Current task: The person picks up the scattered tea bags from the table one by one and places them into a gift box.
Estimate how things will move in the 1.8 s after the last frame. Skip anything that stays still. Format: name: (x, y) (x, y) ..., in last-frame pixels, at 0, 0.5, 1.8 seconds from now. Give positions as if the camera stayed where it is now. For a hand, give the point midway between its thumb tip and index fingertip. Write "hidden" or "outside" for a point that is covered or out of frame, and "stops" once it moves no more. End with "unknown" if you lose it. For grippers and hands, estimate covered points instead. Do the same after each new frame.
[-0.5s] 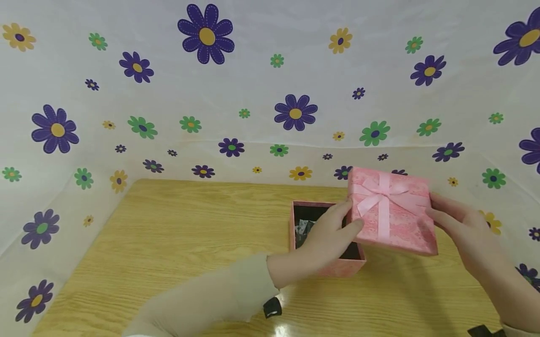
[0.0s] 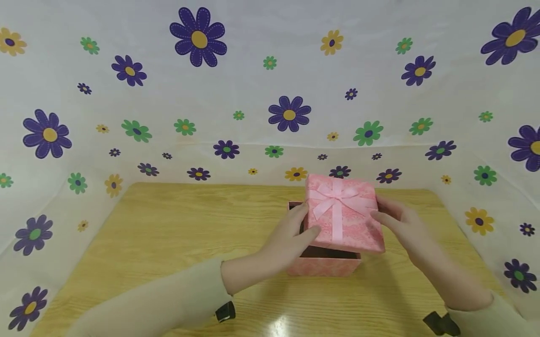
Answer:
pink gift box lid with ribbon bow: (343, 213) (325, 223) (321, 230)
left hand: (318, 210) (300, 226) (298, 218)
right hand: (369, 202) (348, 211) (342, 219)

